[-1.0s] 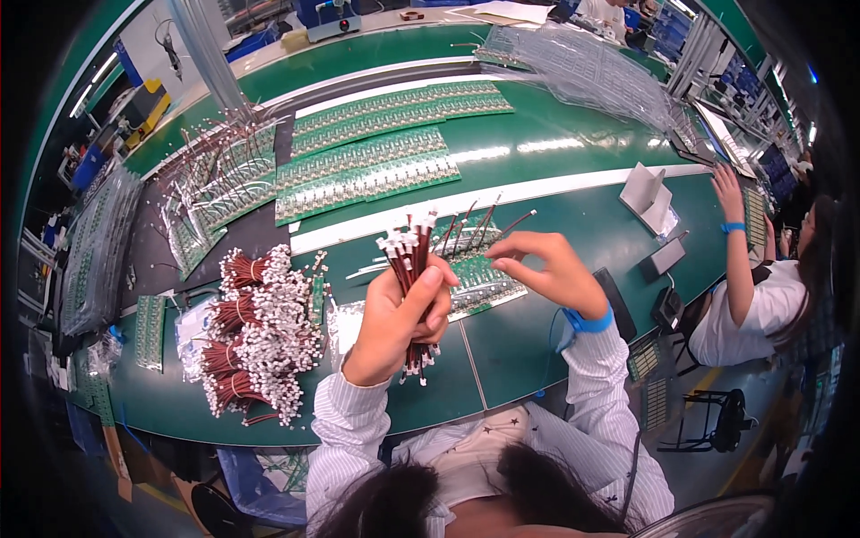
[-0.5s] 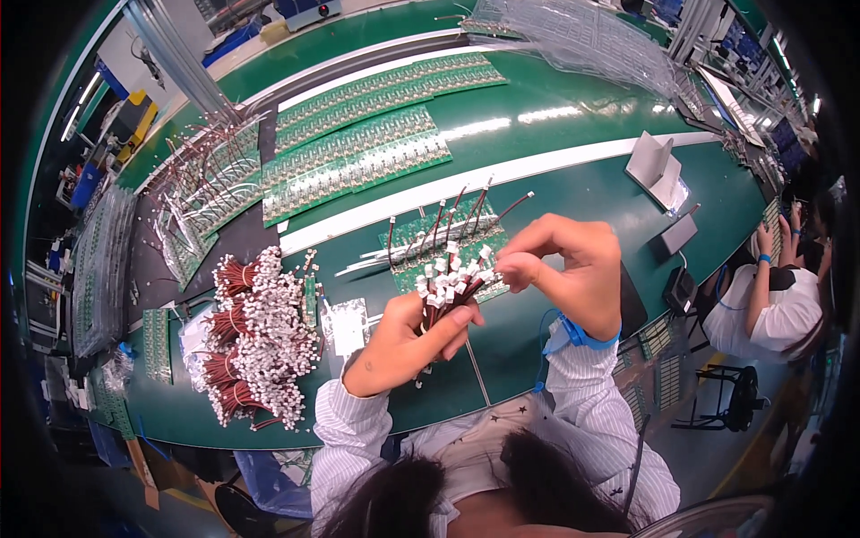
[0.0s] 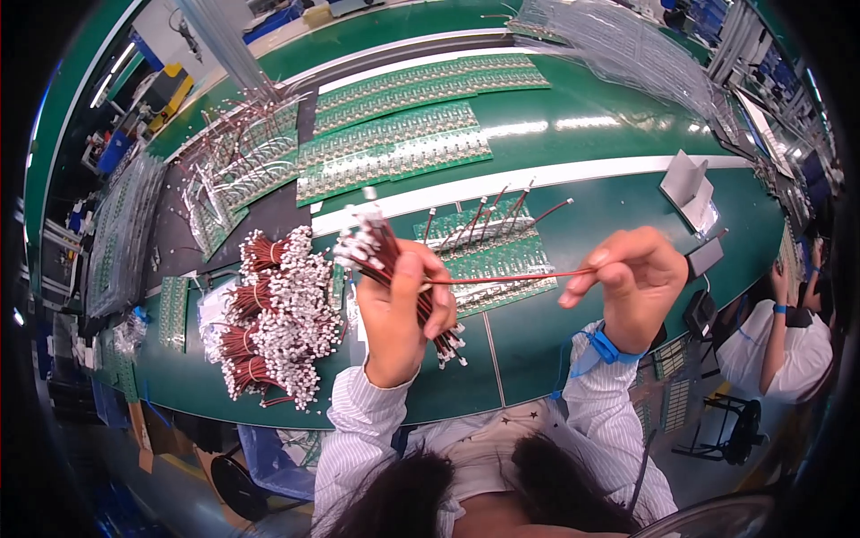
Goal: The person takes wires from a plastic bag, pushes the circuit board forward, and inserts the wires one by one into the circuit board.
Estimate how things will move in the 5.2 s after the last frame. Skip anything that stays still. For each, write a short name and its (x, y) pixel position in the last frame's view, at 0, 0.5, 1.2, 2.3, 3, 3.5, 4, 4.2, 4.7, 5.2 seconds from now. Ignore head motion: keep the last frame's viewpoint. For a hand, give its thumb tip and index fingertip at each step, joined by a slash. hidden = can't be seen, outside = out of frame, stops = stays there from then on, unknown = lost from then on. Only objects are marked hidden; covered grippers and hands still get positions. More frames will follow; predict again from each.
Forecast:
bundle of red and black wires with white connectors: (403, 280) (325, 282) (345, 292) (325, 285) (324, 284) (323, 284) (320, 281) (324, 279) (330, 273) (329, 271)
single red and black wire with white connectors: (505, 278) (420, 289) (457, 291) (555, 204) (558, 208) (550, 213) (559, 222) (554, 226) (558, 216) (557, 216)
left hand: (408, 257)/(434, 265) (329, 258)/(354, 257) (362, 270)/(381, 281) (330, 265)/(359, 274) unknown
right hand: (605, 262)/(601, 256) (504, 299)/(501, 286) (543, 285)/(537, 277) (539, 225)/(538, 223) stops

